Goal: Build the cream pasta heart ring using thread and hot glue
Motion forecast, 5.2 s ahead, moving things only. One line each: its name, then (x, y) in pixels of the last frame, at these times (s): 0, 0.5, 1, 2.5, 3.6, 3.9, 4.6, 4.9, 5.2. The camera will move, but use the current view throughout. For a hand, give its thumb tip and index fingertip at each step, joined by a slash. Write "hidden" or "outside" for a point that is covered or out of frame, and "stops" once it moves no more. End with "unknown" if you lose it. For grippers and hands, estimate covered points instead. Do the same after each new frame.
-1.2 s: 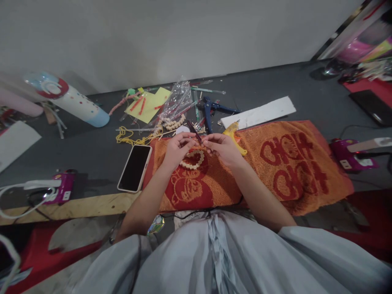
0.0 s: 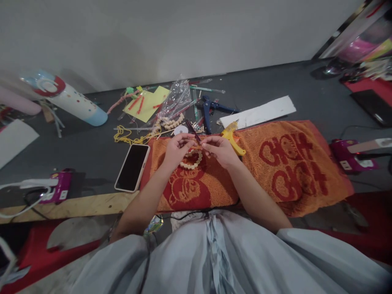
left hand: (196, 142)/(193, 138) (194, 140)/(191, 137) (200, 148)/(200, 144) (205, 149)/(197, 134) (186, 142)/(189, 137) (182, 140)/(185, 136) (178, 140)/(183, 135) (181, 141)/(184, 136) (185, 142)/(188, 138)
right hand: (201, 145)/(202, 145) (201, 147)/(202, 147) (205, 146)/(204, 142) (202, 152)/(202, 149) (209, 140)/(212, 139) (207, 144)/(209, 143) (206, 143)/(209, 141) (206, 145)/(208, 142) (205, 146)/(207, 143)

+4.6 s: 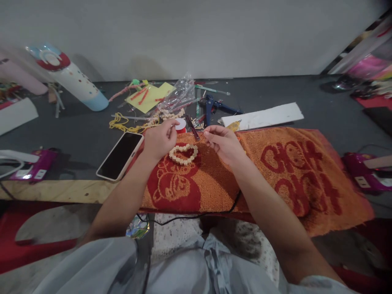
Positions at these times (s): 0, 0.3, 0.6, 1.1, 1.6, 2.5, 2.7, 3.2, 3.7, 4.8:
thin red thread: (191, 129) (191, 130) (192, 132) (198, 137) (198, 138) (198, 140) (199, 138) (199, 142) (198, 143) (199, 139)
left hand: (173, 130)/(179, 125) (176, 131)/(180, 127) (180, 132)/(184, 129) (202, 141)/(200, 142) (202, 142)/(196, 146) (204, 145)/(194, 150) (203, 143)/(196, 148) (202, 149)/(195, 154) (199, 151)/(194, 155) (204, 145)/(199, 148)
right hand: (202, 133)/(206, 133) (200, 134)/(204, 134) (199, 135)/(203, 134) (198, 137)/(200, 136) (200, 135)/(200, 133) (201, 133)/(198, 133) (198, 136)/(197, 136) (197, 137)/(199, 138) (196, 139)/(198, 140) (201, 131)/(197, 133)

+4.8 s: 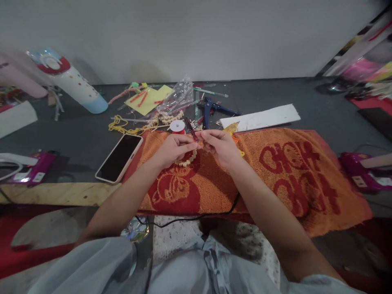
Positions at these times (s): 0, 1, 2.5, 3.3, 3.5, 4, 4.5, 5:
thin red thread: (198, 140) (204, 140) (200, 143) (195, 142) (195, 145) (194, 151) (194, 151) (192, 133)
left hand: (202, 146)/(197, 149) (201, 148)/(198, 152) (200, 147)/(198, 149) (193, 143)/(189, 146) (193, 146)/(189, 148) (193, 154)/(189, 156) (191, 150)/(186, 154) (179, 130)/(177, 139)
right hand: (199, 132)/(196, 134) (211, 125)/(212, 129) (199, 136)/(201, 135) (195, 143)/(198, 139) (194, 146)/(200, 143) (190, 159)/(195, 154) (190, 160)/(194, 157) (200, 139)/(206, 138)

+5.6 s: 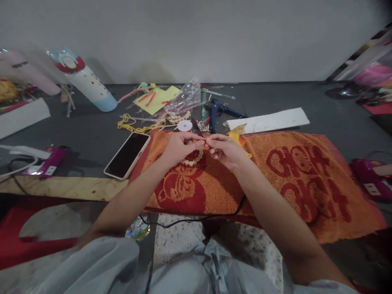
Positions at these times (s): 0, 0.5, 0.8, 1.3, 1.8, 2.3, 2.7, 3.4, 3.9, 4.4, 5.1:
left hand: (205, 143)/(205, 143) (202, 144)/(205, 143) (200, 148)/(203, 147) (200, 144)/(198, 145) (200, 142)/(200, 142) (209, 145)/(205, 142) (206, 138)/(198, 141) (206, 141)/(201, 141) (204, 142)/(198, 142) (208, 142)/(200, 144) (203, 140)/(195, 143)

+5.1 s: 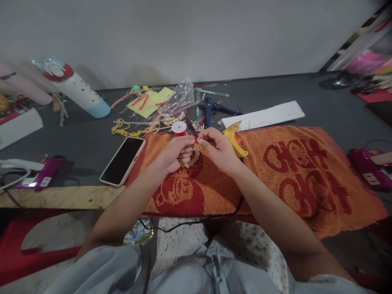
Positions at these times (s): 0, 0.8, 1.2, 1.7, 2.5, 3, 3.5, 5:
thin red thread: (197, 140) (197, 141) (198, 140) (204, 145) (204, 156) (203, 152) (200, 144) (196, 139)
left hand: (198, 142)/(189, 145) (201, 142)/(195, 143) (201, 140)/(195, 143) (202, 151)/(202, 149) (202, 153)/(202, 158) (202, 154)/(203, 153) (200, 147)/(202, 143) (195, 142)/(191, 143)
right hand: (198, 140)/(199, 142) (196, 141)/(198, 142) (200, 140)/(202, 143) (207, 145)/(205, 145) (208, 158)/(204, 163) (205, 157)/(201, 160) (200, 144)/(202, 146) (197, 139)/(199, 142)

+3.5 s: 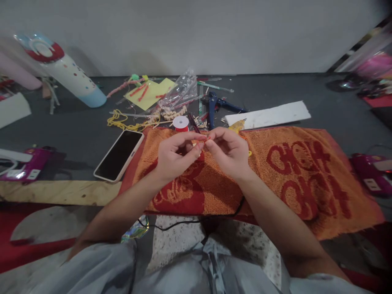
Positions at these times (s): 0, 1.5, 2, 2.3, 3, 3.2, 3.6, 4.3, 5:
thin red thread: (205, 141) (200, 137) (202, 136) (204, 134) (207, 133) (204, 133) (203, 133) stops
left hand: (205, 145)/(207, 141) (199, 139)/(194, 140) (202, 139)/(198, 138) (200, 138)/(196, 139) (202, 140)/(200, 135) (201, 139)/(198, 136) (196, 141)/(197, 138) (200, 141)/(200, 140) (198, 139)/(200, 137)
right hand: (206, 142)/(207, 144) (203, 136)/(204, 139) (203, 136)/(205, 138) (209, 129)/(211, 133) (214, 125)/(215, 130) (210, 128)/(211, 132) (211, 133)/(209, 131) (206, 140)/(205, 142) (207, 141)/(206, 145)

